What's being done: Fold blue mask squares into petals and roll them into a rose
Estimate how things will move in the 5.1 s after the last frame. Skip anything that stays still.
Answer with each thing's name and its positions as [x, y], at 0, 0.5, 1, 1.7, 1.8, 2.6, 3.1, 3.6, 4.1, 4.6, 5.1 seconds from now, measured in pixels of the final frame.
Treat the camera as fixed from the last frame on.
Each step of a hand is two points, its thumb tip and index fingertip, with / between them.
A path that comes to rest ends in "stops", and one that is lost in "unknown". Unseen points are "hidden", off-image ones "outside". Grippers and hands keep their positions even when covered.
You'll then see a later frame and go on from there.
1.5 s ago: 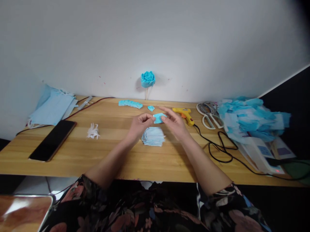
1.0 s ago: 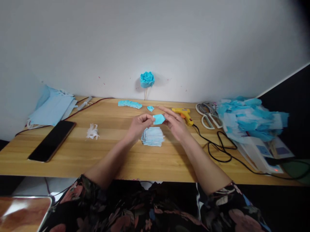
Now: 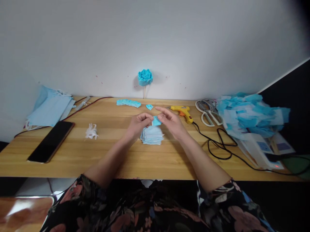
blue mask square folded into a petal: [156, 121] [156, 119] [158, 116] [156, 116] [157, 117] [157, 116] [159, 118] [157, 116] [151, 110] [160, 109] [159, 108]
left hand: [155, 118]/[152, 122] [153, 116]/[150, 121] [154, 121]/[156, 117] [153, 114]/[150, 117] [153, 115]/[151, 117] [156, 119]/[151, 122] [156, 120]/[152, 123] [154, 118]/[151, 121] [149, 113]/[146, 117] [148, 113]/[148, 113] [136, 110]/[138, 110]
right hand: [158, 115]/[154, 108] [160, 114]/[156, 108] [160, 113]/[158, 108] [158, 116]/[156, 108] [158, 116]/[156, 108] [156, 119]/[155, 106] [156, 118]/[155, 106] [164, 110]/[157, 109] [177, 102]/[174, 105] [164, 110]/[164, 115] [162, 107]/[163, 110]

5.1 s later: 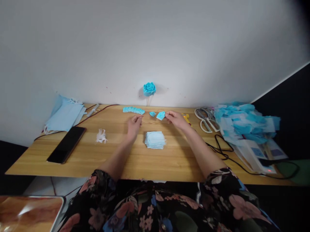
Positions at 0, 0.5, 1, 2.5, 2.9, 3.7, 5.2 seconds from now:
blue mask square folded into a petal: [161, 115] [155, 108] [157, 110] [155, 113] [154, 112] [153, 113] [152, 116]
left hand: [141, 117]/[143, 117] [146, 120]/[148, 120] [146, 119]/[150, 118] [146, 121]/[151, 121] [140, 117]/[145, 117] [139, 116]/[144, 116] [147, 108]/[150, 99]
right hand: [164, 115]/[165, 118] [158, 108]/[158, 110] [159, 109]/[160, 113] [154, 117]/[153, 108] [152, 117]/[152, 108] [151, 115]/[150, 108] [183, 92]/[177, 75]

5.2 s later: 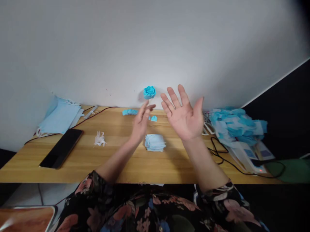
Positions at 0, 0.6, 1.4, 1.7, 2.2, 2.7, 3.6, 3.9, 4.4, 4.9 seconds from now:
blue mask square folded into a petal: [154, 119] [154, 119] [154, 119] [148, 120] [140, 118] [139, 117] [145, 120] [147, 121] stops
yellow hot glue gun: [181, 120] [181, 120] [181, 120] [181, 120] [181, 120] [181, 121] [173, 125] [170, 127] stops
left hand: [149, 111]/[152, 102] [136, 111]/[146, 113] [136, 120]/[139, 118] [143, 121]/[144, 117] [140, 121]/[141, 124] [139, 120]/[140, 124] [143, 122]/[143, 129] [144, 124]/[144, 131] stops
right hand: [187, 97]/[180, 80] [155, 119]/[149, 104] [156, 116]/[156, 117] [152, 115]/[151, 117] [177, 115]/[174, 114] [182, 125]/[183, 125] [169, 128]/[167, 129] [165, 131]/[164, 134] [164, 132]/[164, 136] [164, 132]/[162, 130]

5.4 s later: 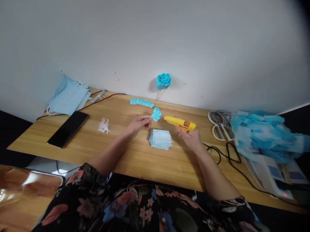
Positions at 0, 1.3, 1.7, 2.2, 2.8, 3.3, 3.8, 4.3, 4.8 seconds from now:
blue mask square folded into a petal: [156, 115] [156, 114] [156, 114] [154, 114] [150, 111] [149, 109] [154, 113] [155, 113] [147, 115]
yellow hot glue gun: [182, 124] hidden [180, 126] [178, 126] [186, 121] [199, 119] [204, 120] stops
left hand: [153, 118]/[150, 126] [154, 117]/[151, 123] [154, 118]/[151, 123] [152, 116]/[148, 122] [148, 113]/[144, 119] [145, 113]/[144, 118] [152, 117]/[147, 123] [150, 116]/[148, 122] [144, 111]/[142, 116]

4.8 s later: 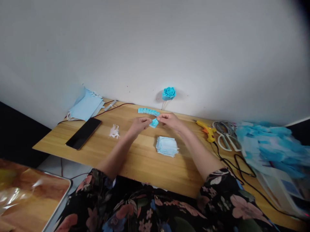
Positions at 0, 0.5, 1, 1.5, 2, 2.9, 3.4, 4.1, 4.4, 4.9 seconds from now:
blue mask square folded into a petal: [154, 123] [132, 109] [135, 111] [140, 113] stops
strip of joined blue petals: [149, 111] [149, 111] [149, 111] [151, 120] stops
left hand: [152, 119]/[149, 124] [130, 108]/[129, 112] [133, 110]/[132, 113] [139, 113]/[137, 115] [139, 112]/[137, 114] [139, 111]/[137, 115] [138, 111]/[137, 115] [135, 111]/[138, 113] [136, 116]/[139, 116] [135, 117]/[139, 115]
right hand: [157, 117]/[156, 120] [143, 107]/[140, 107] [145, 112]/[145, 113] [146, 112]/[146, 114] [146, 111]/[146, 113] [145, 111]/[145, 112] [147, 112]/[141, 113] [147, 111]/[140, 112] [148, 111]/[142, 112] [148, 110]/[142, 110]

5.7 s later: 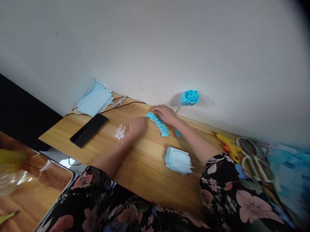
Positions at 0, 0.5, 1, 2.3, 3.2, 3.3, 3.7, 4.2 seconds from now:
blue mask square folded into a petal: [149, 115] [149, 116] [149, 116] [151, 121] [154, 121] stops
strip of joined blue petals: [159, 123] [159, 124] [159, 123] [163, 122] [167, 123] stops
yellow hot glue gun: [231, 146] [231, 146] [231, 146] [231, 146] [231, 146] [230, 146] [228, 146] [237, 138]
small folded blue petal: [178, 133] [178, 133] [178, 133] [187, 134] [194, 140] stops
left hand: [145, 121]/[148, 119] [144, 122]/[148, 120] [145, 122]/[148, 120] [145, 119]/[147, 113] [166, 130]/[170, 128] [170, 131]/[175, 129] [169, 132]/[172, 131] [169, 131]/[172, 130]
right hand: [159, 113]/[151, 113] [158, 113]/[152, 114] [162, 113]/[154, 112] [188, 136]/[186, 125] [213, 134]/[206, 126] [225, 137]/[219, 130] [233, 151]/[233, 155] [239, 148]/[237, 144]

